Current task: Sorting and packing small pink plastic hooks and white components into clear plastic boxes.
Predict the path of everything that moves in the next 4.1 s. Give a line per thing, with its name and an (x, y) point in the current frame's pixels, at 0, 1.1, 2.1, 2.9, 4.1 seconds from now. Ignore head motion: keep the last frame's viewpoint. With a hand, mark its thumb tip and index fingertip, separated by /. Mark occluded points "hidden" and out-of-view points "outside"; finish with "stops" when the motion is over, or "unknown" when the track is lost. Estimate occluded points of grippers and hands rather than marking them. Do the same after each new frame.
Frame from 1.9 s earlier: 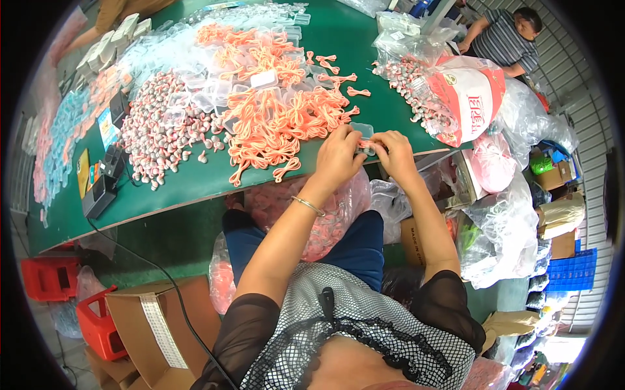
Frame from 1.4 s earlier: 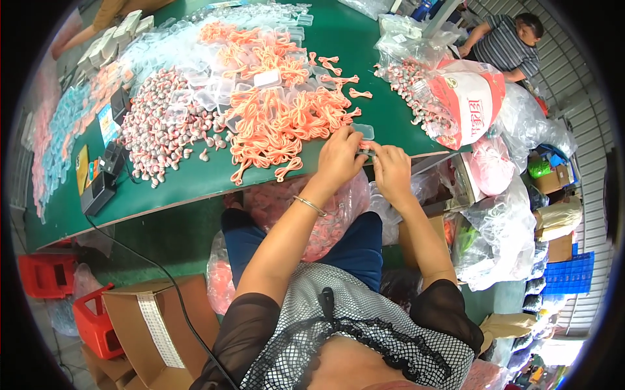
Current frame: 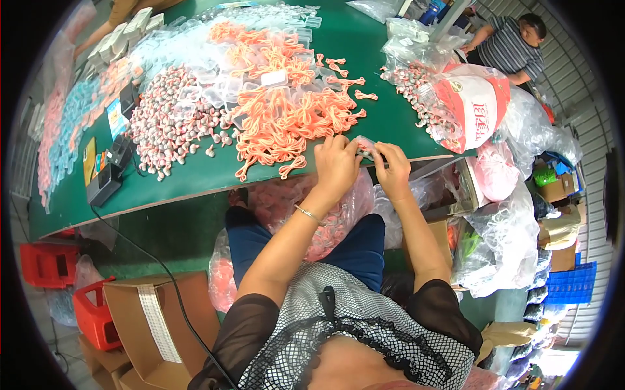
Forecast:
clear plastic hinged box: (365, 146) (362, 148) (362, 166) hidden hidden
left hand: (360, 158)/(357, 143) (353, 162)/(354, 147) (358, 168)/(352, 164) stops
right hand: (376, 151)/(378, 146) (373, 158)/(375, 149) (362, 170)/(361, 162) (331, 204)/(330, 192) (341, 85)/(338, 77)

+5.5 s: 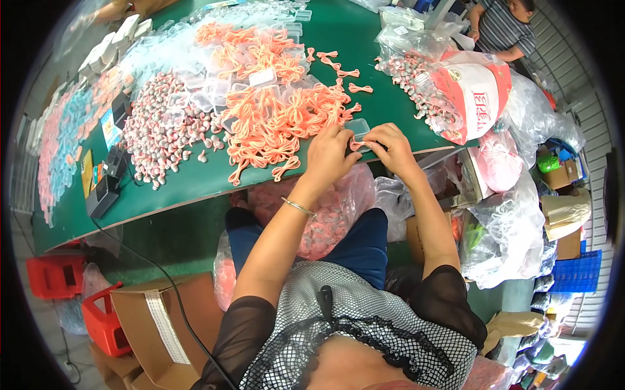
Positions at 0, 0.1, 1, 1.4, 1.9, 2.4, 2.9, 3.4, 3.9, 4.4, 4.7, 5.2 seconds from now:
coiled peach cord: (357, 144) (356, 146) (361, 144) (368, 128) (369, 130) (369, 130) (369, 130) (369, 130) (368, 130) (368, 128) (359, 133) (360, 141)
pink and gray earplug: hidden hidden hidden hidden hidden hidden (245, 131) (359, 143) (362, 144) (362, 146) (363, 145) hidden
left hand: (356, 155)/(351, 134) (356, 156)/(350, 136) (358, 156)/(352, 137) (357, 157)/(351, 137) (360, 159)/(354, 134) (222, 144)/(219, 139) (242, 133)/(245, 126) (361, 144)/(357, 140) (361, 153)/(355, 139) (358, 156)/(352, 135) stops
right hand: (368, 144)/(367, 137) (368, 145)/(367, 139) (371, 146)/(370, 138) (377, 131)/(378, 125) (396, 81)/(396, 76) (389, 104)/(388, 99) (393, 124)/(392, 119) (373, 138)/(375, 133) (381, 131)/(379, 123) (376, 132)/(374, 124) (369, 139)/(366, 133) (371, 142)/(368, 136)

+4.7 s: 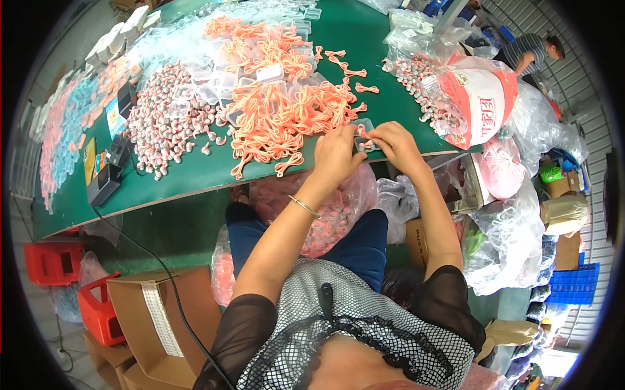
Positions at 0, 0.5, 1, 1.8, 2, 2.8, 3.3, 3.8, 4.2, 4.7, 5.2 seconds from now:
clear plastic hinged box: (364, 135) (364, 134) (367, 134) (368, 143) (367, 142) (367, 142) (368, 142) (367, 141) (366, 142) (367, 159) hidden
left hand: (362, 155)/(355, 129) (363, 153)/(358, 131) (365, 152)/(360, 135) (358, 143)/(350, 136) (357, 143)/(351, 140) (357, 145)/(354, 145) (360, 159)/(357, 145) (357, 145)/(352, 146) (355, 144)/(356, 131) (358, 165)/(359, 152) (355, 158)/(353, 153)
right hand: (374, 140)/(371, 133) (376, 142)/(374, 137) (377, 124)/(374, 112) (377, 144)/(380, 137) (376, 147)/(380, 139) (373, 150)/(377, 143) (373, 150)/(376, 144) (373, 151)/(376, 144) (371, 153)/(375, 144) (368, 165)/(371, 152) (330, 194)/(328, 187)

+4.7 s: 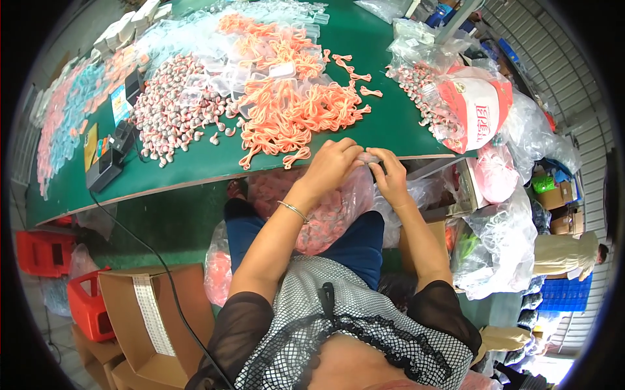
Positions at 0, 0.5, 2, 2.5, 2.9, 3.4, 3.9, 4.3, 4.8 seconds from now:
clear plastic hinged box: hidden hidden hidden (360, 80) (372, 131) (368, 139) (371, 144) (370, 144) (366, 141)
clear plastic hinged box: hidden hidden (338, 71) (379, 72) (391, 126) (395, 128) (387, 130) stops
left hand: (360, 163)/(361, 151) (358, 155)/(356, 151) (357, 165)/(358, 161) (359, 162)/(358, 160) (364, 151)/(367, 138) (358, 150)/(367, 145) (373, 162)/(365, 155) (365, 162)/(361, 160) (358, 159)/(360, 154)
right hand: (369, 164)/(372, 151) (329, 193)/(327, 186) (337, 76)/(337, 67) (381, 78)/(389, 62) (395, 128)/(399, 124) (400, 134)/(401, 120) (394, 132)/(393, 125) (392, 134)/(399, 133) (385, 153)/(390, 153)

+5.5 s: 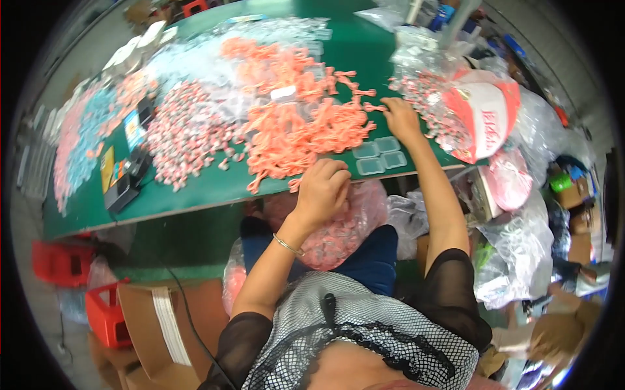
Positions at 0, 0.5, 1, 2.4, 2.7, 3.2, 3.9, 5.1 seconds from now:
coiled peach cord: (374, 107) (374, 107) (374, 107) (379, 107) (381, 109) (369, 160) stops
left hand: (342, 180)/(343, 174) (238, 152)/(237, 150) (239, 161)/(236, 159) (367, 176)/(363, 157) (367, 177)/(363, 159) (364, 176)/(360, 155) (366, 175)/(365, 150) (364, 163)/(358, 162)
right hand: (387, 113)/(385, 103) (416, 127)/(414, 122) (433, 133)/(433, 128) (385, 116)/(384, 109) (386, 112)/(385, 109) (379, 164)/(378, 158) (380, 150)/(378, 141) (381, 169)/(382, 163)

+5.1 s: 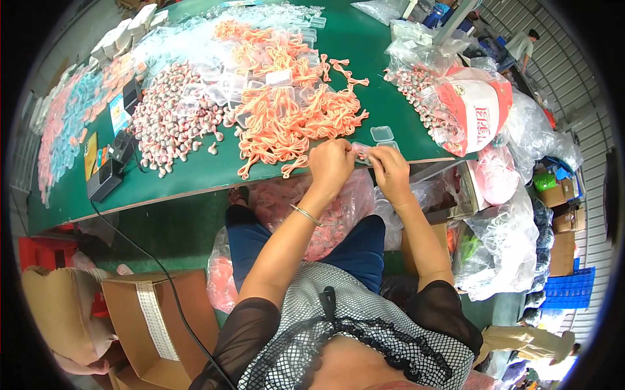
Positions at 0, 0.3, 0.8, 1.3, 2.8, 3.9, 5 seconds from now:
clear plastic hinged box: (362, 153) (363, 153) (362, 154) (360, 181) hidden hidden hidden
clear plastic hinged box: (385, 140) (385, 140) (385, 140) (385, 140) (385, 140) (385, 140) (366, 145)
pink and gray earplug: hidden hidden hidden hidden hidden (385, 140) (369, 152)
left hand: (355, 151)/(348, 151) (355, 153)/(349, 152) (348, 166)/(350, 152) (354, 190)/(352, 177) (214, 151)/(213, 146) (361, 153)/(357, 150) (362, 164)/(358, 145)
right hand: (371, 158)/(373, 151) (370, 159)/(372, 153) (370, 166)/(369, 157) (361, 191)/(360, 178) (385, 136)/(384, 129) (385, 139)/(385, 136) (373, 123)/(374, 119)

